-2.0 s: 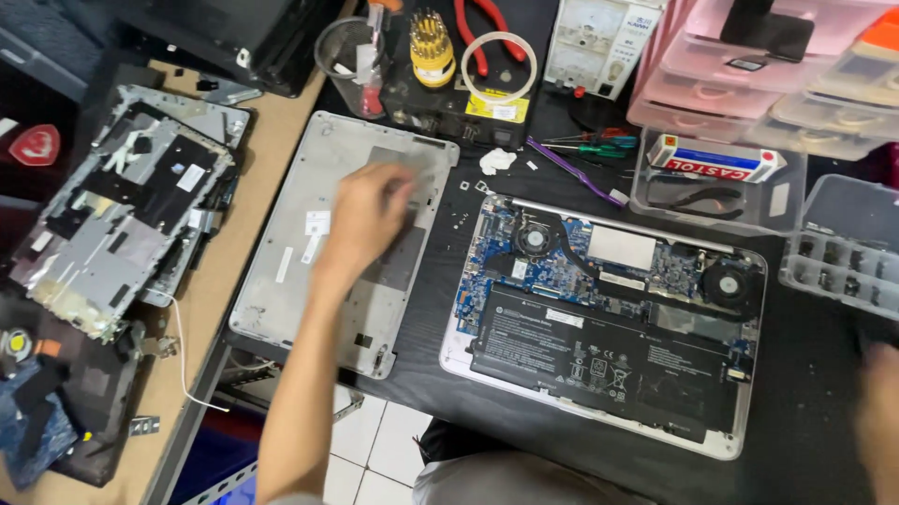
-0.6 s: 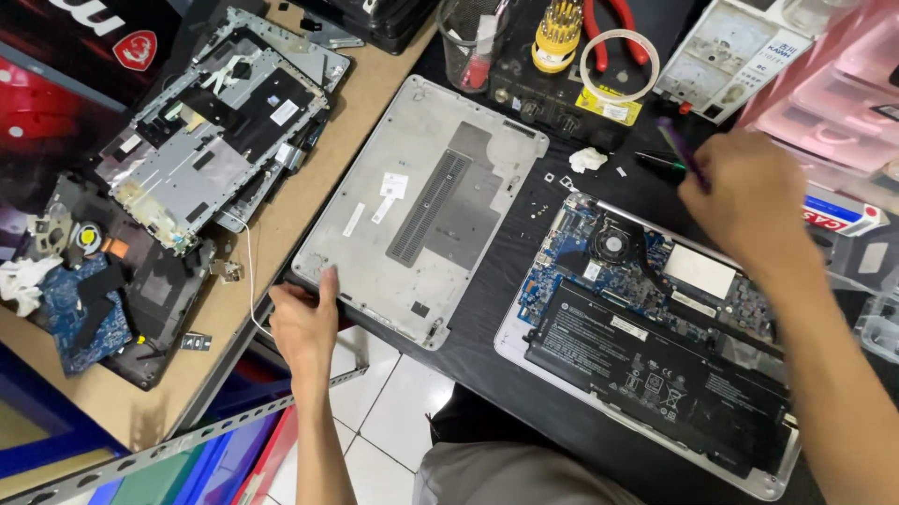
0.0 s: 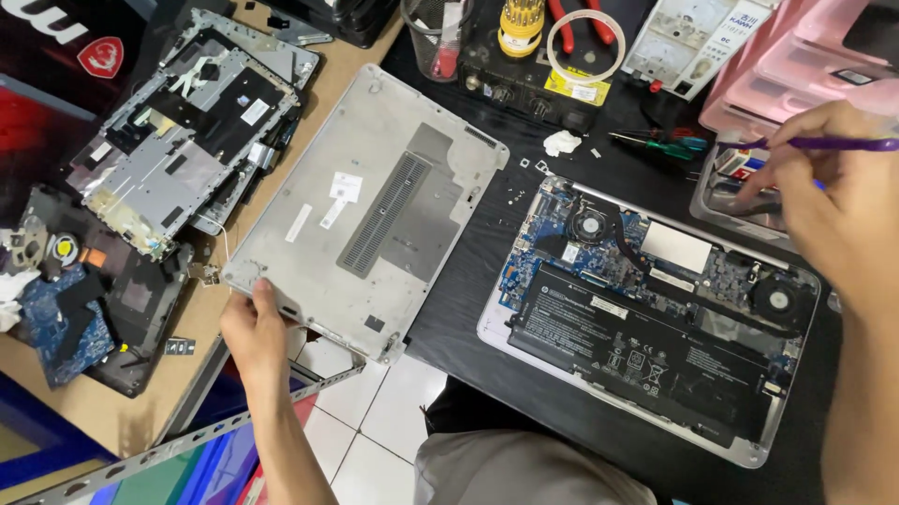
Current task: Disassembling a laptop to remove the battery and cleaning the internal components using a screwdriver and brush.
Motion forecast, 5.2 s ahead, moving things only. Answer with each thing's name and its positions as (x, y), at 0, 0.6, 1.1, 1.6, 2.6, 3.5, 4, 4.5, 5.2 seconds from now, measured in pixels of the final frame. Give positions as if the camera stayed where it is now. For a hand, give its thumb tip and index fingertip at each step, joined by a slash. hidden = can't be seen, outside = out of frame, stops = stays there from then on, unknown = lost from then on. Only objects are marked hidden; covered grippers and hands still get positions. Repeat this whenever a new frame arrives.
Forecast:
purple toothbrush: (815, 143) (788, 200) (788, 232) (786, 246) (693, 239) (683, 206) (671, 226) (505, 265) (454, 203)
silver laptop bottom cover: (368, 213) (394, 207) (394, 207) (394, 207) (394, 207) (333, 228) (270, 102) (363, 122) (358, 144)
left hand: (259, 281)/(275, 303) (370, 244)/(375, 215) (459, 225)/(458, 226) (534, 314)/(517, 226) (315, 244)/(305, 253) (242, 309)/(249, 298) (317, 268)/(284, 244) (394, 256)/(352, 211) (348, 313)/(296, 255)
right hand: (783, 152)/(775, 139) (759, 198)/(757, 194) (758, 230)/(750, 230) (751, 240)/(744, 241) (707, 276)/(686, 234) (711, 269)/(700, 208) (696, 288)/(686, 243) (555, 276)/(537, 265) (552, 215)/(525, 219)

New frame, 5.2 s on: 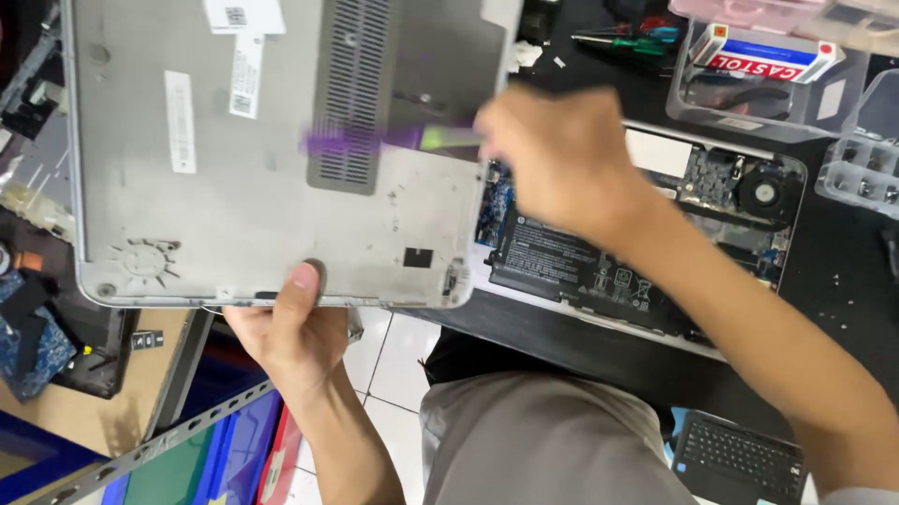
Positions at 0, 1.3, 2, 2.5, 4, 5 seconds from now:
purple toothbrush: (414, 137) (668, 170) (643, 208) (500, 96) (419, 117) (419, 117)
silver laptop bottom cover: (288, 77) (292, 147) (340, 144) (358, 137) stops
yellow and black screwdriver: hidden hidden hidden hidden outside (744, 352)
left hand: (308, 269)/(241, 216) (273, 267)/(230, 233) (301, 245)/(294, 281) (454, 193)/(456, 183) (574, 249)/(573, 260) (613, 303)/(607, 302)
right hand: (522, 136)/(493, 144) (686, 214)/(671, 215) (666, 247)/(649, 244) (536, 122)/(544, 131) outside (761, 364)/(754, 334)

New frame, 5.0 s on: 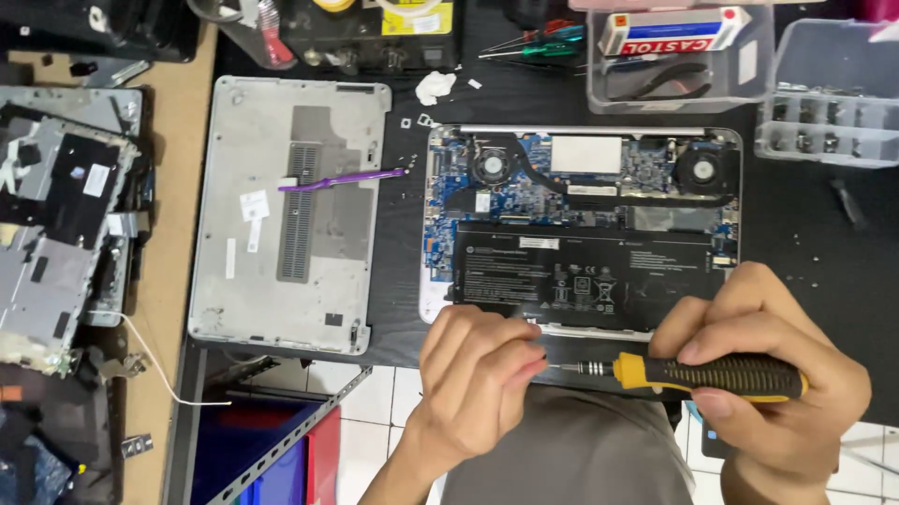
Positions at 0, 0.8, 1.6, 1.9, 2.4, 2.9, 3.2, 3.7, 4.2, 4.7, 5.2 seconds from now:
yellow and black screwdriver: (681, 375) (636, 349) (555, 314) (407, 280) (363, 297) (392, 279) (398, 280) (407, 285) stops
left hand: (531, 361)/(532, 355) (516, 321)/(523, 316) (525, 307)/(522, 282) (450, 283)/(436, 292) (386, 303)/(384, 293) (412, 282)/(411, 278) (419, 283)/(417, 279) (428, 286)/(424, 282) stops
right hand: (696, 389)/(690, 351) (630, 362)/(630, 332) (526, 326)/(527, 293) (498, 352)/(492, 261) (487, 334)/(471, 305) stops

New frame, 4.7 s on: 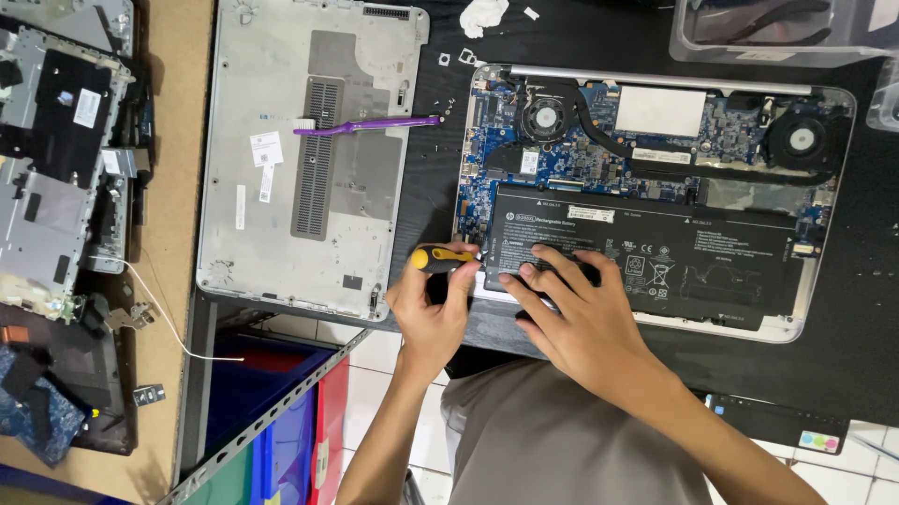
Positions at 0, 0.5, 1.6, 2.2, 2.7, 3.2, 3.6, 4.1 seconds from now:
yellow and black screwdriver: (445, 257) (442, 258) (446, 259) (448, 262) hidden hidden hidden (469, 251)
left hand: (470, 262)/(460, 254) (466, 262)/(456, 255) (470, 259)/(463, 258) (472, 262)/(465, 265) (475, 266)/(485, 255) (467, 262)/(475, 271) (485, 261)/(460, 275) (480, 257)/(469, 259)
right hand: (519, 316)/(506, 281) (520, 318)/(505, 281) (532, 309)/(512, 270) (532, 299)/(516, 267) (475, 260)/(437, 267) (473, 245)/(461, 282) (459, 255)/(467, 288) (454, 288)/(470, 250)

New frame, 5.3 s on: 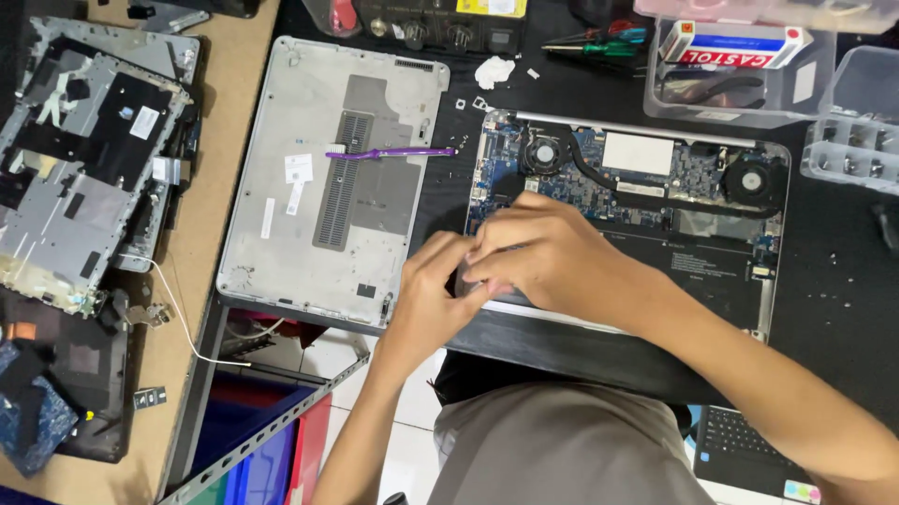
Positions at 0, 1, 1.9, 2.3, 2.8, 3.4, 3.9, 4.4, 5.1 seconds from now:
yellow and black screwdriver: hidden (490, 268) (487, 272) (487, 269) (486, 264) (432, 251) (459, 275) (467, 290) (528, 322)
left hand: (496, 273)/(486, 266) (489, 268)/(493, 269) (498, 270)/(496, 270) (482, 272)/(488, 277) (491, 270)/(493, 273) (452, 259)/(449, 251) (478, 277)/(476, 272) (481, 306)/(486, 273) (524, 335)/(523, 320)
right hand: (465, 284)/(495, 289) (475, 291)/(476, 269) (475, 297)/(464, 262) (473, 293)/(464, 275) (475, 288)/(487, 258) (499, 294)/(506, 270) (493, 307)/(499, 277) (575, 300)/(583, 232) (614, 312)/(615, 252)

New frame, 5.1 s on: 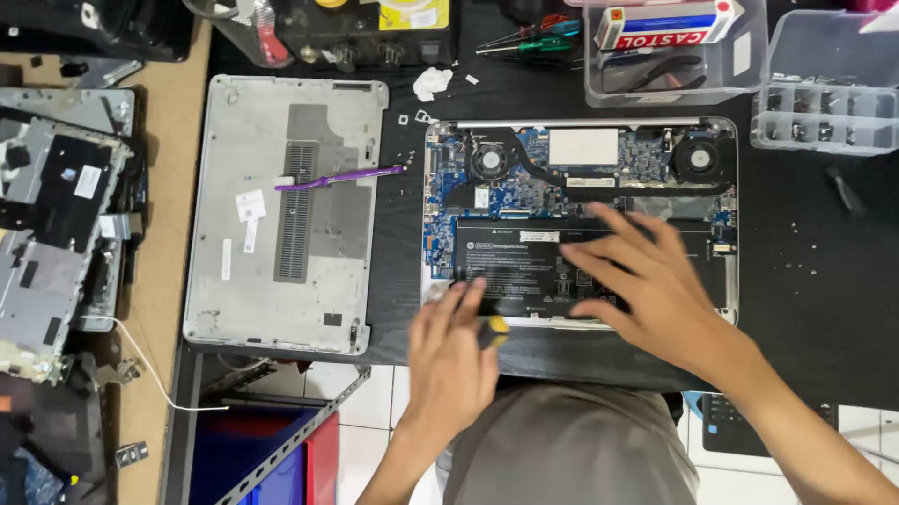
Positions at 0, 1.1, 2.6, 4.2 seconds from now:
purple toothbrush: (340, 177) (340, 177) (273, 254) hidden
yellow and black screwdriver: (490, 331) (623, 333) (737, 345) (868, 279)
left hand: (487, 345)/(486, 329) (585, 314)/(613, 320) (262, 243)/(262, 250) unknown
right hand: (571, 312)/(563, 252) (618, 351)/(607, 299) (649, 325)/(638, 323) (848, 299)/(865, 257)

